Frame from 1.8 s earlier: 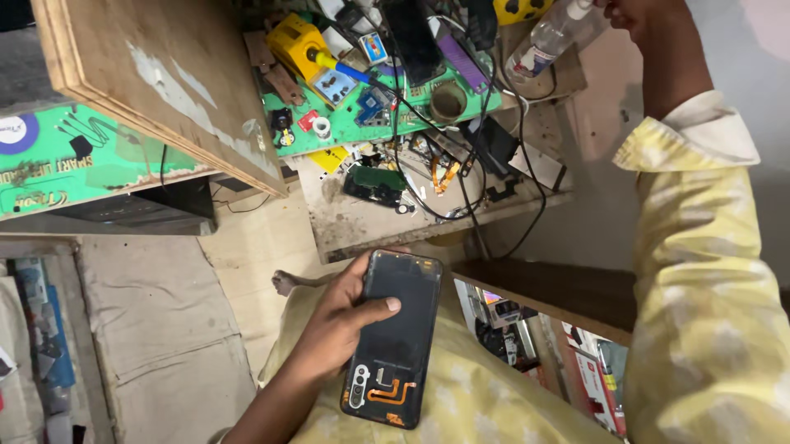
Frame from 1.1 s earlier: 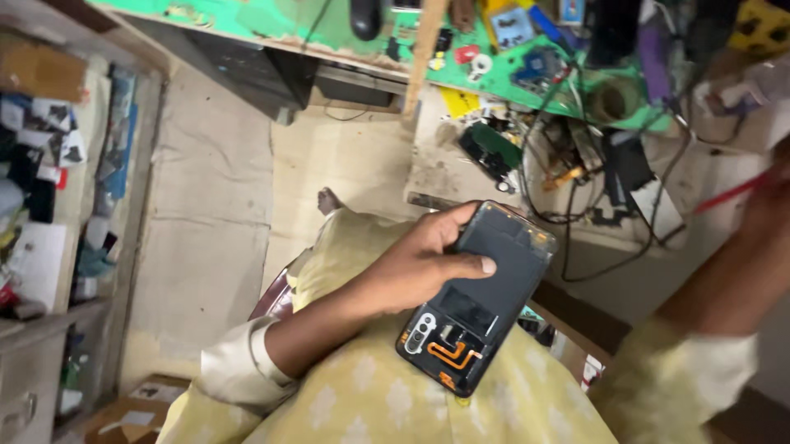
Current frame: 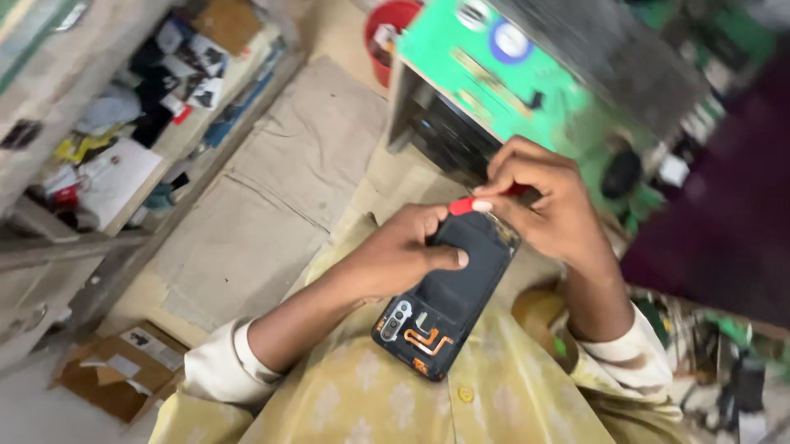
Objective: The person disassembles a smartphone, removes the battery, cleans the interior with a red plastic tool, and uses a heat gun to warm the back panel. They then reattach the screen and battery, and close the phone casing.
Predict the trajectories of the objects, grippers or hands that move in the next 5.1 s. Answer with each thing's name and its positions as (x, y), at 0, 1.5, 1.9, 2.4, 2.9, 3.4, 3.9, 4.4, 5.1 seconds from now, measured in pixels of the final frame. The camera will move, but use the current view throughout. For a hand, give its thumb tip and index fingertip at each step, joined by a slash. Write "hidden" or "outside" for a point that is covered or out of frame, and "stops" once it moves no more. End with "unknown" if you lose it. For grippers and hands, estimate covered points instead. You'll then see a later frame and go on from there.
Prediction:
black smartphone with exposed back and orange flex cables: (447, 294) outside outside outside outside outside outside outside outside
red plastic tool: (491, 199) outside outside outside outside outside outside outside outside
left hand: (461, 267)/(481, 245) outside outside outside outside outside outside outside outside
right hand: (474, 209)/(486, 201) outside outside outside outside outside outside outside outside

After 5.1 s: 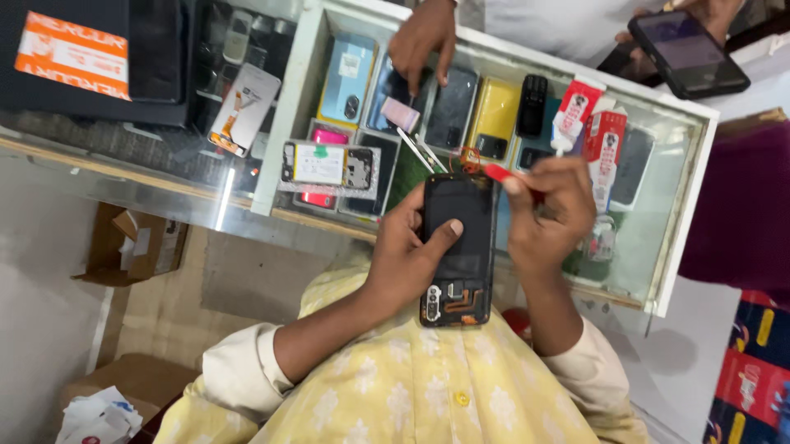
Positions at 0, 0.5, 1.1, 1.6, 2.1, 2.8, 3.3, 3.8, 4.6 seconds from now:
black smartphone with exposed back and orange flex cables: (458, 250) (463, 266) (461, 275) (464, 271) (461, 259) (466, 248) (463, 257) (468, 261) (462, 300)
red plastic tool: (517, 183) (513, 195) (492, 203) (507, 200) (559, 192) (507, 196) (503, 208) (530, 187) (497, 208)
left hand: (462, 225)/(463, 194) (463, 241)/(465, 190) (462, 251)/(462, 198) (464, 248)/(467, 192) (463, 239)/(463, 182) (461, 230)/(459, 171) (461, 233)/(459, 174) (471, 238)/(469, 180) (474, 265)/(486, 240)
right hand: (507, 183)/(522, 190) (516, 185)/(527, 187) (480, 204)/(494, 200) (481, 198)/(497, 193) (558, 200)/(558, 191) (496, 196)/(506, 201) (494, 207)/(502, 211) (526, 191)/(533, 185) (486, 211)/(492, 200)

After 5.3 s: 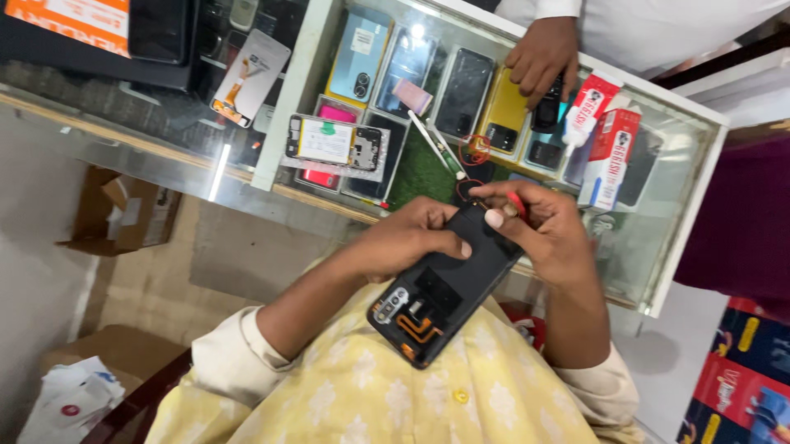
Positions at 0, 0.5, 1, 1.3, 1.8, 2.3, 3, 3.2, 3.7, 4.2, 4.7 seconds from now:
black smartphone with exposed back and orange flex cables: (446, 284) (437, 176) (416, 177) (421, 180) (446, 198) (450, 210) (464, 236) (465, 245) (458, 260) (449, 264) (370, 246)
red plastic tool: (517, 206) (515, 238) (456, 304) (494, 220) (493, 202) (492, 205) (526, 161) (532, 180) (534, 218) (509, 253) (445, 159)
left hand: (463, 249)/(473, 249) (406, 161)/(435, 157) (424, 173)/(426, 171) (430, 179)/(434, 180) (455, 194)/(451, 205) (456, 205)/(451, 215) (470, 235)/(467, 238) (474, 245)/(474, 242) (471, 253)/(487, 181) (451, 257)/(468, 185) (374, 230)/(370, 167)
right hand: (494, 216)/(486, 194) (495, 220)/(512, 198) (478, 299)/(464, 277) (486, 214)/(491, 210) (483, 194)/(495, 191) (488, 199)/(498, 202) (527, 163)/(531, 160) (507, 186)/(511, 159) (494, 210)/(499, 179) (473, 243)/(482, 203) (425, 157)/(434, 145)

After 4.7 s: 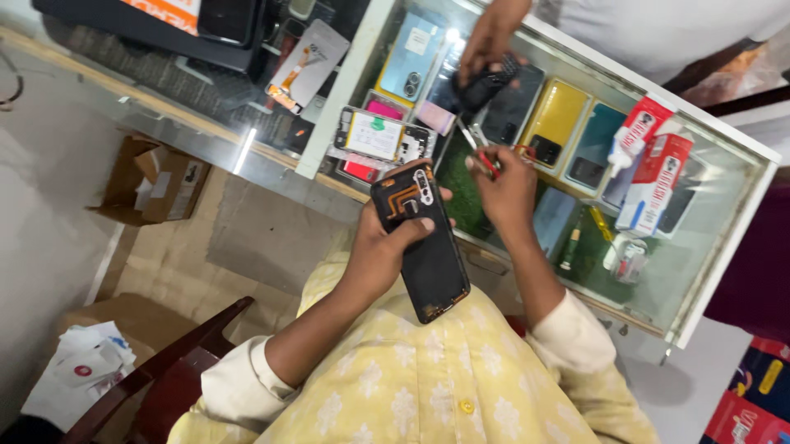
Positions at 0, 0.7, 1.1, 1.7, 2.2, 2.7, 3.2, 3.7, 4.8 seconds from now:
black smartphone with exposed back and orange flex cables: (420, 242) (323, 235) (305, 237) (322, 236) (389, 262) (448, 268) (475, 262) (476, 251) (454, 276)
red plastic tool: (489, 166) (447, 104) (430, 93) (388, 70) (484, 185) (496, 191) (529, 184) (535, 181) (594, 218)
small pink thread spool: (434, 117) (421, 110) (405, 105) (351, 99) stops
left hand: (426, 227)/(427, 167) (323, 212)/(318, 163) (300, 211)/(300, 164) (316, 210)/(322, 152) (400, 229)/(428, 198) (470, 225)/(477, 228) (497, 219)/(510, 214) (503, 217)/(518, 221) (487, 228)/(512, 244)
right hand: (469, 162)/(479, 151) (433, 113)/(441, 89) (414, 103)/(425, 83) (362, 71)/(377, 74) (489, 178)/(502, 175) (481, 188)/(499, 182) (511, 182)/(533, 180) (515, 180)/(538, 177) (541, 220)/(534, 189)

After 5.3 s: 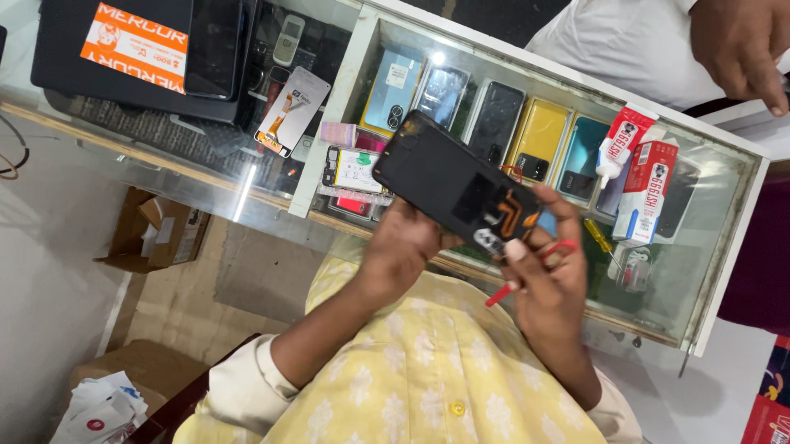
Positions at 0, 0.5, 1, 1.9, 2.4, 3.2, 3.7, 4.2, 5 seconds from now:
black smartphone with exposed back and orange flex cables: (457, 185) (440, 199) (453, 206) (465, 218) (464, 233) (491, 246) (470, 228) (456, 187) (465, 221)
red plastic tool: (528, 271) (571, 233) (574, 236) (537, 237) (553, 260) (550, 288) (552, 277) (533, 234) (579, 290)
left hand: (417, 212)/(451, 175) (467, 226)/(477, 190) (477, 236)/(488, 215) (479, 253)/(471, 254) (480, 264)/(496, 252) (506, 279)/(512, 273) (489, 259)/(496, 254) (477, 217)/(488, 204) (485, 255)/(498, 213)
right hand: (512, 246)/(541, 191) (591, 228)/(586, 208) (537, 234)/(548, 217) (511, 223)/(531, 235) (561, 263)/(560, 250) (539, 276)/(543, 274) (544, 272)/(544, 273) (532, 228)/(534, 231) (550, 286)/(557, 261)

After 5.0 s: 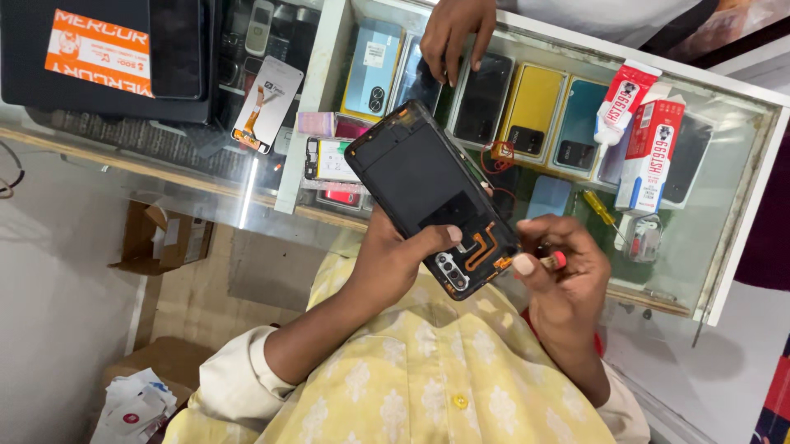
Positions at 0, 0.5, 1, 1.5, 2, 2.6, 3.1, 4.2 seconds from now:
black smartphone with exposed back and orange flex cables: (432, 199) (449, 223) (431, 222) (437, 201) (444, 192) (462, 218) (461, 221) (417, 153)
red plastic tool: (555, 260) (570, 327) (551, 302) (515, 252) (533, 255) (588, 279) (543, 292) (452, 369)
left hand: (454, 232)/(465, 187) (485, 269)/(480, 237) (475, 267)/(468, 254) (482, 245)/(481, 232) (485, 234)/(480, 225) (495, 262)/(490, 252) (500, 270)/(499, 258) (458, 202)/(452, 187)
right hand: (525, 258)/(533, 232) (522, 296)/(540, 281) (504, 295)/(522, 265) (503, 242)/(521, 244) (524, 244)/(541, 247) (570, 274)/(575, 252) (515, 255)/(541, 271) outside

